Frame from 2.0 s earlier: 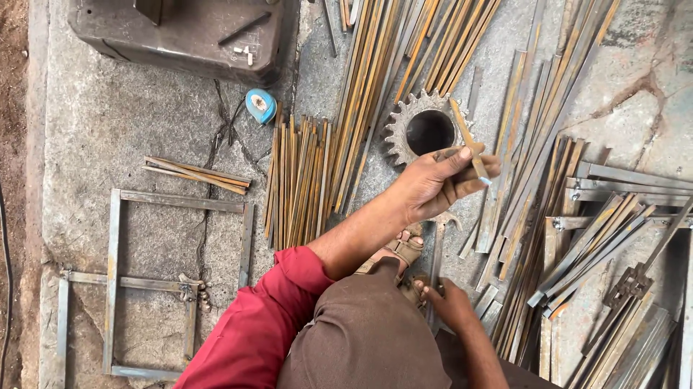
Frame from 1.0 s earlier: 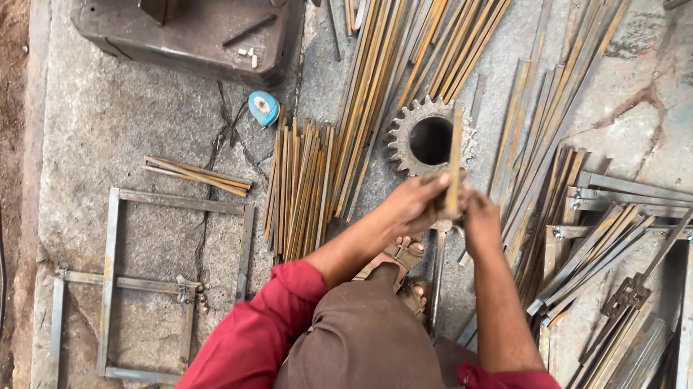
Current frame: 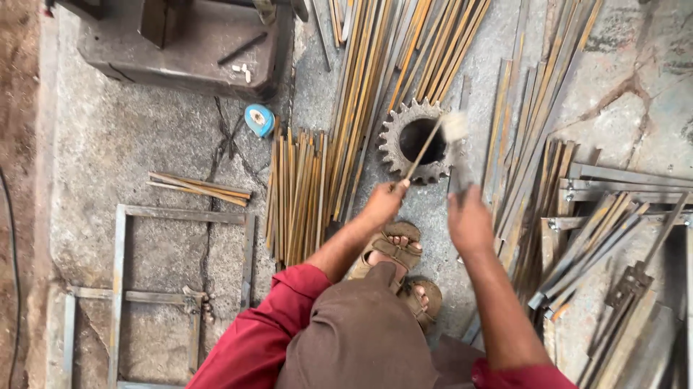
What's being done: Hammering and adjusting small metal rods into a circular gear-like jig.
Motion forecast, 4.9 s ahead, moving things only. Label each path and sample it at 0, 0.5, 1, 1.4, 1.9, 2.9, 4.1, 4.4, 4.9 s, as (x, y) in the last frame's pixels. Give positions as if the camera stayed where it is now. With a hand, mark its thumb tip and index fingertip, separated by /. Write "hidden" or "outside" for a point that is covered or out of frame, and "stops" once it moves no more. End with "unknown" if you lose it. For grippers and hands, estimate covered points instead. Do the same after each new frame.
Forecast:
claw hammer: (458, 171) (483, 188) (441, 264) (443, 262) (479, 232) (467, 139) (453, 262) (453, 262) (459, 246)
short flat metal strip: (423, 151) (426, 161) (461, 157) (465, 147) (424, 149) (424, 151) (440, 164) (459, 140) (459, 135)
left hand: (406, 183)/(406, 197) (401, 200)/(405, 218) (455, 153)/(477, 159) (459, 153)/(468, 168) (403, 196)/(402, 203) (397, 206)/(395, 208) (429, 208)/(441, 212) (456, 155)/(478, 156) (458, 149)/(480, 143)
right hand: (457, 194)/(471, 187) (460, 216)/(464, 221) (432, 281)/(435, 287) (432, 281)/(435, 285) (460, 259)/(464, 265) (465, 161)/(479, 160) (440, 165)/(434, 168) (454, 224)/(466, 225) (449, 257)/(460, 253)

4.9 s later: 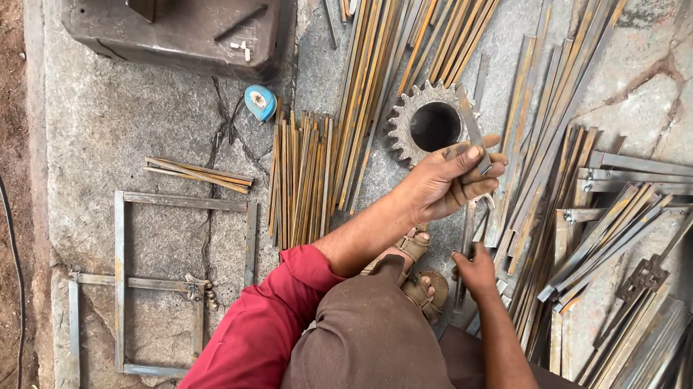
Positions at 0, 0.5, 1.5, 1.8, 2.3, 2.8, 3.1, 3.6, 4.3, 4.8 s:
claw hammer: (467, 243) (474, 238) (483, 176) (486, 193) (484, 198) (496, 178) (494, 179) (484, 148) (477, 192) (481, 207)
short flat metal strip: (473, 132) (453, 143) (429, 152) (471, 128) (472, 133) (436, 130) (435, 127) (430, 144) (437, 169) (489, 138)
left hand: (472, 147)/(495, 140) (449, 184)/(455, 176) (411, 189)/(416, 200) (463, 142)/(469, 156) (466, 149)/(477, 161) (418, 164)/(413, 174) (409, 163)/(415, 185) (403, 182)/(409, 202) (419, 195)/(442, 200) (484, 144)/(496, 157)
right hand: (455, 254)/(467, 250) (457, 255)/(459, 257) (460, 203)/(472, 207) (461, 219)/(476, 223) (466, 222)/(476, 224) (483, 203)/(496, 198) (473, 198)/(483, 199) (473, 178)/(488, 176) (466, 223)/(488, 204) (467, 223)/(489, 206)

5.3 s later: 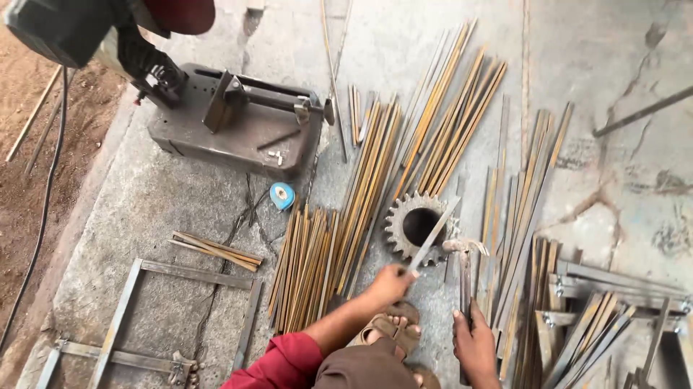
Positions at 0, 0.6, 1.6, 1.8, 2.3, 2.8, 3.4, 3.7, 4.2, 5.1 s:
claw hammer: (466, 290) (459, 257) (426, 350) (426, 350) (426, 350) (439, 363) (469, 287) (467, 269) (446, 259) (445, 362)
short flat metal strip: (432, 238) (418, 252) (408, 306) (417, 293) (440, 265) (444, 244) (420, 260) (418, 259) (413, 254) (448, 252)
left hand: (420, 274)/(416, 284) (400, 284)/(399, 302) (402, 295)/(411, 305) (406, 297)/(411, 304) (433, 282)/(441, 285) (442, 257)/(448, 262) (406, 300)/(398, 305) (404, 298)/(394, 301) (398, 287)/(398, 305) (444, 254)/(449, 275)
right hand: (455, 315)/(465, 301) (450, 290)/(462, 288) (426, 309)/(432, 288) (429, 291)/(430, 289) (455, 296)/(445, 290) (439, 388)/(457, 371) (457, 312)/(478, 297) (455, 299)/(475, 282) (443, 287)/(459, 271) (437, 384)/(448, 373)

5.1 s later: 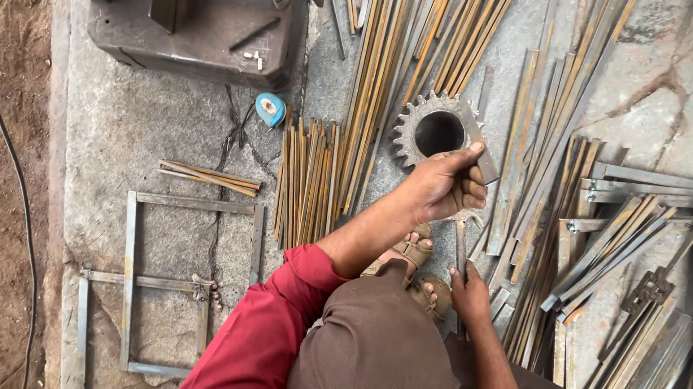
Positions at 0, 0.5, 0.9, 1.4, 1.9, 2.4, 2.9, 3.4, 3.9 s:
claw hammer: (461, 254) (497, 218) (468, 171) (475, 268) (474, 276) (474, 276) (474, 276) (479, 286) (468, 190)
short flat metal strip: (478, 142) (434, 162) (430, 169) (479, 192) (468, 177) stops
short flat metal strip: hidden hidden hidden hidden (611, 248) (499, 239) (472, 152) (456, 162) (448, 145)
left hand: (470, 145)/(476, 168) (405, 207)/(399, 212) (406, 211)/(404, 213) (479, 199)/(481, 201) (453, 210)/(441, 202) (438, 234)/(438, 230) (467, 171)/(475, 176) (451, 190)/(449, 195) (425, 188)/(414, 202)
right hand: (451, 272)/(463, 262) (469, 239)/(497, 219) (459, 197)/(483, 171) (469, 288)/(472, 286) (588, 262)/(610, 268) (497, 241)/(499, 231) (467, 254)/(480, 255) (468, 294)/(468, 292) (460, 215)/(472, 209)

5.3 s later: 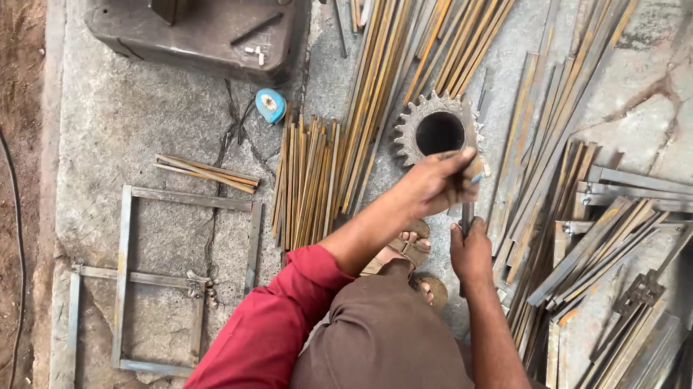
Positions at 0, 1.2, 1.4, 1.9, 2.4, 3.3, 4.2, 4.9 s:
claw hammer: (468, 214) (489, 134) (522, 114) (545, 110) (484, 228) (543, 181) (471, 245) (471, 245)
short flat metal strip: (471, 140) (439, 158) (440, 156) (447, 148) (464, 149) (450, 143) (466, 141) (466, 141)
short flat metal strip: hidden hidden hidden hidden hidden hidden (465, 192) (491, 138)
left hand: (468, 152)/(472, 164) (411, 210)/(404, 211) (411, 211)/(402, 215) (412, 206)/(406, 198) (439, 181)/(448, 196) (425, 187)/(424, 199) (459, 205)/(458, 221) (489, 151)/(491, 173)
right hand: (454, 226)/(468, 228) (494, 150)/(512, 120) (495, 149)/(516, 121) (509, 151)/(531, 125) (470, 247)/(486, 227) (503, 210)/(541, 192) (466, 188)/(464, 180) (459, 248)/(477, 242)

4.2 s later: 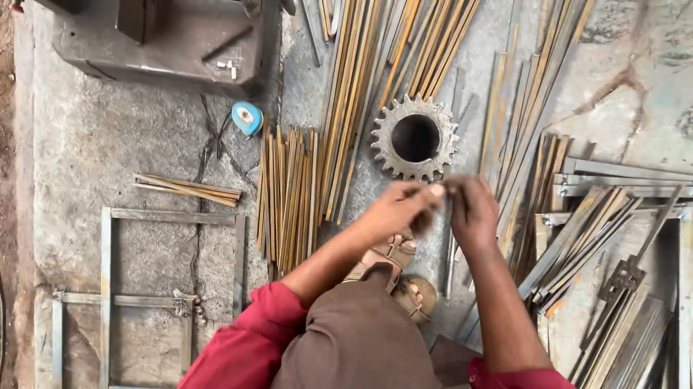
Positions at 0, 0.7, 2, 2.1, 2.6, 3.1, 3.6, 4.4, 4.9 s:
claw hammer: (450, 251) (450, 251) (498, 131) (512, 100) (452, 138) (461, 180) (467, 194) (465, 159) (481, 213)
short flat metal strip: (446, 187) (469, 132) (409, 148) (407, 149) (408, 149) (423, 152) (461, 125) (419, 149) (444, 168)
left hand: (440, 201)/(440, 217) (467, 146)/(470, 168) (383, 198)/(376, 198) (383, 198)/(376, 200) (380, 201)/(372, 198) (412, 171)/(429, 183) (452, 130)/(470, 155) (400, 198)/(395, 206) (436, 198)/(433, 192)
right hand: (447, 183)/(445, 175) (444, 242)/(462, 235) (482, 163)/(499, 128) (493, 156)/(517, 120) (449, 171)/(471, 140) (450, 218)/(470, 188) (457, 218)/(476, 194) (451, 198)/(477, 173) (462, 238)/(480, 228)

